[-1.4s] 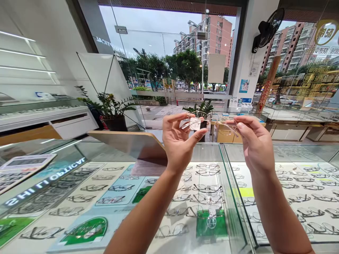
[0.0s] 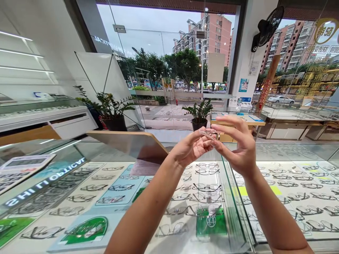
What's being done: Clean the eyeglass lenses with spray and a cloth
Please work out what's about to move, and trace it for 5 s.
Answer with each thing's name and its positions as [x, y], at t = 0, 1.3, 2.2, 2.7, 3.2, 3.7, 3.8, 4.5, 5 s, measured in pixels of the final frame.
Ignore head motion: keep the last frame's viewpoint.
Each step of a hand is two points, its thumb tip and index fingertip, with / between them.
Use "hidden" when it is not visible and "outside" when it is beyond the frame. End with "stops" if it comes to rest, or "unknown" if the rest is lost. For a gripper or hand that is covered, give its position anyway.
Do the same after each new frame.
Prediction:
thin gold-framed eyeglasses: [211, 134] [209, 167] hidden hidden hidden hidden hidden hidden hidden
black-framed eyeglasses: hidden hidden [212, 168] [218, 157] [209, 132] [210, 127] [212, 128] [213, 125] [217, 129]
left hand: [207, 127]/[211, 133] [202, 165]/[205, 165] [205, 169]/[206, 168] [206, 159]/[207, 162] [210, 133]/[204, 138] [212, 129]/[206, 132] [214, 130]/[207, 133] [216, 136]/[211, 130] [219, 141]/[218, 135]
right hand: [212, 140]/[208, 127] [208, 176]/[210, 179] [208, 170]/[210, 172] [239, 145]/[241, 148] [222, 130]/[225, 134] [211, 135]/[214, 136] [211, 135]/[213, 138] [227, 124]/[227, 127] [224, 125]/[245, 111]

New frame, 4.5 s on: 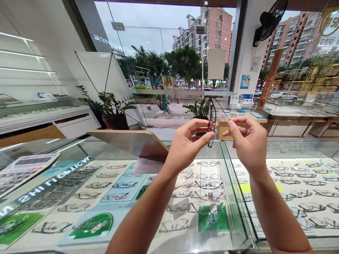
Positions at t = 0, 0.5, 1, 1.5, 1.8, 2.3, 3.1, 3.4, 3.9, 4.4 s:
black-framed eyeglasses: [213, 123] [218, 127] [218, 127] [218, 126] [219, 126] [212, 121] [211, 121] [214, 124] [219, 152] [224, 152]
left hand: [217, 133]/[211, 127] [219, 139]/[219, 133] [222, 140]/[219, 131] [220, 137]/[217, 130] [220, 136]/[217, 129] [215, 130]/[211, 123] [218, 132]/[208, 122] [220, 139]/[200, 124] [220, 159]/[213, 146] [191, 155]/[183, 147]
right hand: [228, 121]/[228, 125] [225, 123]/[246, 107] [224, 125]/[242, 106] [227, 124]/[240, 102] [230, 125]/[239, 102] [237, 129]/[232, 109] [216, 128]/[212, 124] [211, 133]/[208, 129] [216, 150]/[214, 151] [220, 154]/[218, 157]

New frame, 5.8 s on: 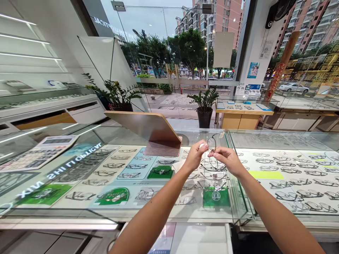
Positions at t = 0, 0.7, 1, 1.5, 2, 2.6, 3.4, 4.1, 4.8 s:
black-framed eyeglasses: [213, 151] [218, 147] [219, 147] [219, 146] [218, 146] [219, 146] [219, 146] [220, 146] [222, 142]
small white spray bottle: [202, 149] [209, 154] [209, 153] [189, 141] [188, 142] stops
beige cleaning cloth: [179, 167] [179, 167] [179, 167] [179, 167] [179, 167] [179, 167] [183, 165] [187, 160] [216, 154]
left hand: [209, 142]/[205, 151] [217, 152]/[209, 156] [215, 150]/[208, 154] [193, 144]/[192, 143] [190, 147]/[189, 142] [192, 145]/[185, 136] [189, 160]/[186, 160] [190, 149]/[186, 153] [213, 147]/[207, 152]
right hand: [213, 154]/[213, 158] [219, 147]/[218, 151] [219, 146]/[218, 151] [218, 145]/[219, 150] [218, 146]/[218, 150] [218, 146]/[219, 151] [219, 146]/[220, 150] [220, 146]/[221, 150] [220, 144]/[219, 147]

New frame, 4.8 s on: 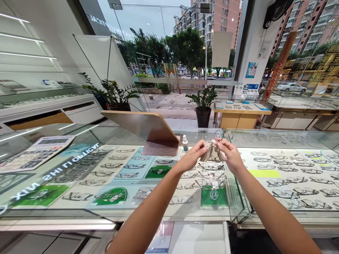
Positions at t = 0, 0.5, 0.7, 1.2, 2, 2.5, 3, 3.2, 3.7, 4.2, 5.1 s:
black-framed eyeglasses: [219, 141] [217, 143] [216, 143] [215, 143] [216, 144] [215, 145] [218, 142] [219, 141] [214, 148] [211, 153] [214, 155]
beige cleaning cloth: [210, 152] [214, 153] [214, 154] [211, 152] [213, 155] [211, 155] [213, 151] [209, 150] [200, 142] [205, 145] [205, 149]
left hand: [210, 146]/[204, 151] [217, 151]/[208, 145] [219, 152]/[216, 153] [218, 151]/[216, 149] [221, 159]/[217, 154] [215, 149]/[215, 154] [212, 145]/[214, 152] [208, 142]/[210, 151] [195, 135]/[201, 143] [208, 142]/[209, 147] [207, 145]/[208, 150]
right hand: [217, 143]/[216, 146] [216, 146]/[215, 147] [216, 146]/[215, 148] [216, 147]/[212, 145] [216, 146]/[214, 146] [216, 148]/[214, 148] [220, 143]/[218, 144] [221, 142]/[219, 145] [215, 150]/[214, 154] [210, 153]/[210, 158] [211, 155]/[213, 160]

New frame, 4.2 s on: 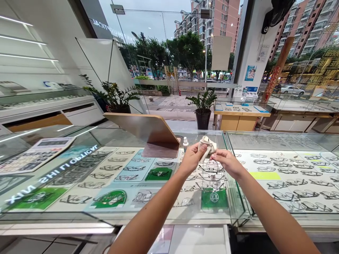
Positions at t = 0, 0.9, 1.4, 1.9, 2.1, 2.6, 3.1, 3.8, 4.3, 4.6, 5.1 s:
black-framed eyeglasses: [211, 155] [214, 157] [211, 156] [218, 147] [219, 146] [218, 146] [215, 149] [218, 161] [218, 161] [218, 161] [215, 157]
beige cleaning cloth: [207, 147] [204, 151] [206, 153] [197, 150] [192, 161] [186, 154] stops
left hand: [209, 144]/[210, 149] [208, 147]/[209, 152] [211, 148]/[209, 154] [204, 142]/[196, 152] [196, 154]/[189, 159] [191, 151]/[191, 152] [201, 142]/[201, 145] [217, 168]/[207, 150] [216, 169]/[207, 150] [217, 171]/[207, 152] [214, 163]/[203, 150]
right hand: [211, 155]/[211, 160] [212, 157]/[213, 162] [209, 162]/[211, 165] [221, 147]/[219, 151] [222, 145]/[221, 150] [222, 146]/[221, 150] [219, 148]/[219, 153] [218, 161]/[220, 166] [219, 161]/[221, 167] [219, 162]/[222, 167] [227, 146]/[218, 155]

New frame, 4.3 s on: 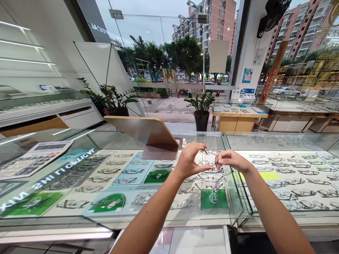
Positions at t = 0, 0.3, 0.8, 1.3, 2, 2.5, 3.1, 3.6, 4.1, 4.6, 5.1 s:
black-framed eyeglasses: [217, 162] [217, 162] [214, 157] [211, 147] [213, 114] [214, 111] [214, 111] [214, 109] [215, 108] stops
left hand: [215, 169]/[205, 151] [215, 171]/[206, 153] [213, 164]/[201, 151] [205, 150]/[190, 145] [209, 119]/[184, 111] [208, 119]/[187, 110] [207, 115]/[187, 106] [207, 115]/[193, 104] [210, 117]/[197, 106] [206, 112]/[194, 102] [206, 113]/[194, 103]
right hand: [217, 162]/[219, 167] [218, 162]/[220, 168] [225, 147]/[216, 156] [216, 154]/[222, 139] [225, 124]/[232, 101] [227, 118]/[230, 101] [227, 116]/[229, 102] stops

